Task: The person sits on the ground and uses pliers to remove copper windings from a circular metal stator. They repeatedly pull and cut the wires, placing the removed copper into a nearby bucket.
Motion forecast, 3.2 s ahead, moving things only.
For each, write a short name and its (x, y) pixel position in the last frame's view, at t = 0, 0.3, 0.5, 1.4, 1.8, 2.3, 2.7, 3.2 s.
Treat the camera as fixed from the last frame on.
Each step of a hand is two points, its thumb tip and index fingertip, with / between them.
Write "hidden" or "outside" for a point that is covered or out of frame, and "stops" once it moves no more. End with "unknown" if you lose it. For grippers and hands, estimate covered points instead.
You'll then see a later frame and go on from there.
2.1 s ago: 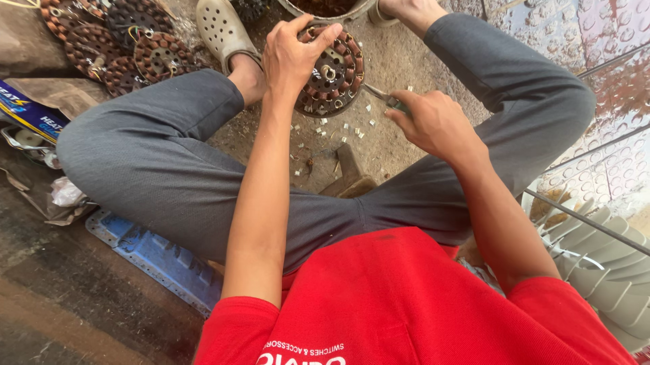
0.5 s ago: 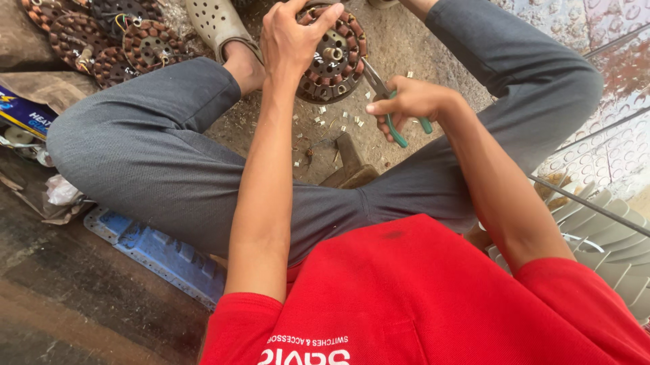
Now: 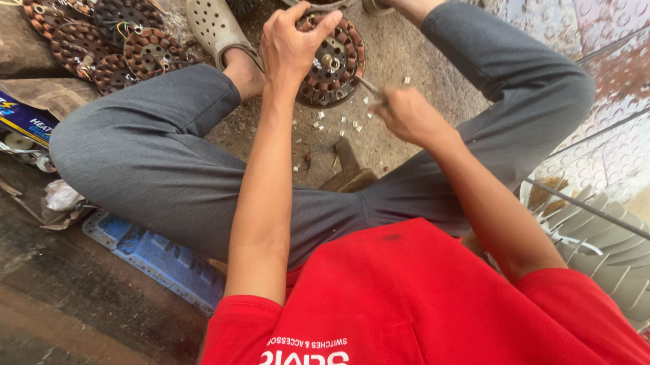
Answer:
green-handled pliers: (380, 95) (375, 93) (376, 96) (392, 105) (408, 80) (382, 31) (399, 59) (398, 72)
small copper wire coil: (355, 78) (355, 78) (359, 78) (374, 51) (398, 44) hidden hidden hidden
left hand: (338, 18)/(315, 10) (337, 17)/(314, 8) (338, 18)/(309, 6) (338, 17)/(310, 7) (339, 18)/(312, 10) (336, 22)/(307, 11) (316, 4)/(275, 2) (306, 13)/(285, 17)
right hand: (370, 106)/(378, 108) (371, 107)/(383, 109) (369, 110)/(360, 127) (389, 131)/(374, 92) (409, 116)/(384, 80) (388, 57)/(389, 41) (408, 71)/(392, 53) (412, 82)/(402, 67)

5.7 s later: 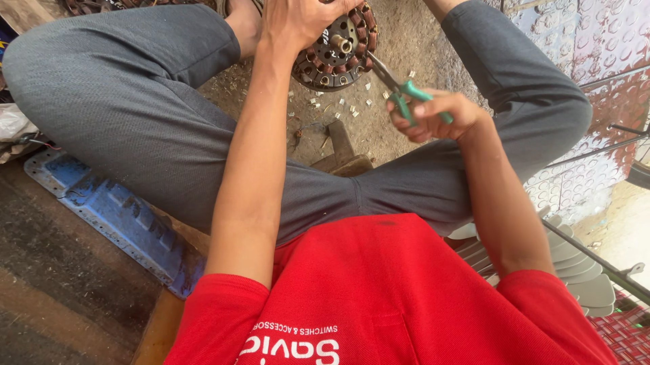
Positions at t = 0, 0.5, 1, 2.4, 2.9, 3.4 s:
green-handled pliers: (395, 87) (392, 83) (404, 75) (398, 87) (424, 63) (414, 80)
small copper wire coil: (367, 63) (364, 60) (363, 59) (367, 73) (384, 57) (372, 62)
right hand: (416, 117)/(393, 112) (403, 113)/(408, 90) (419, 103)/(405, 90) (420, 94)/(424, 88) (439, 62)/(437, 55) (420, 97)/(407, 99)

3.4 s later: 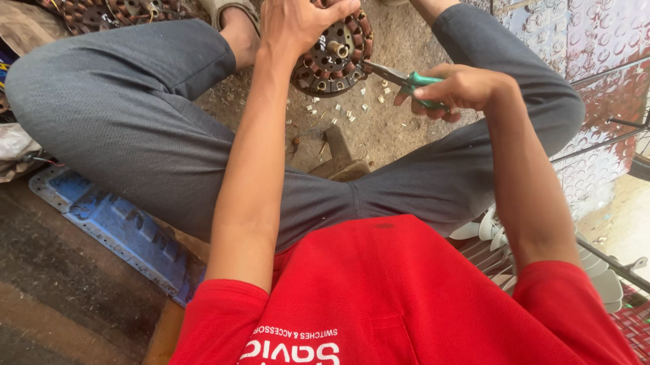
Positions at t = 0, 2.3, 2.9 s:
green-handled pliers: (408, 83) (391, 112) outside
small copper wire coil: (366, 67) (367, 95) outside
right hand: (415, 100)/(402, 102) (408, 122)/(402, 110) (402, 28)/outside

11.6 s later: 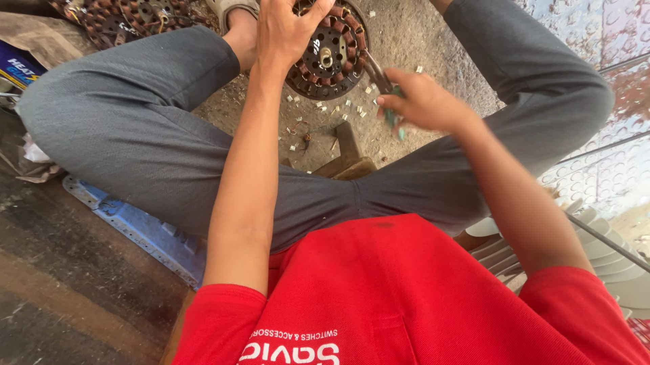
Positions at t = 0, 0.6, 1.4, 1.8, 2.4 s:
green-handled pliers: (386, 89) (385, 84) (368, 130) outside (405, 42)
small copper wire coil: (361, 63) (358, 69) (344, 91) hidden hidden
right hand: (380, 94)/(376, 82) (376, 95)/(378, 110) (368, 160)/(356, 111) (436, 67)/(418, 14) (408, 62)/(396, 53)

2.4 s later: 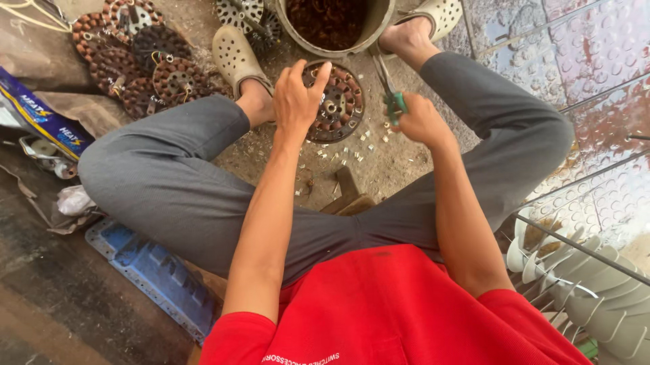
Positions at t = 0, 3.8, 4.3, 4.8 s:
green-handled pliers: (391, 95) (398, 126) (389, 136) (390, 126)
right hand: (396, 111)/(384, 105) (433, 155)/(398, 152) (408, 166)/(386, 151) (406, 133)/(406, 118)

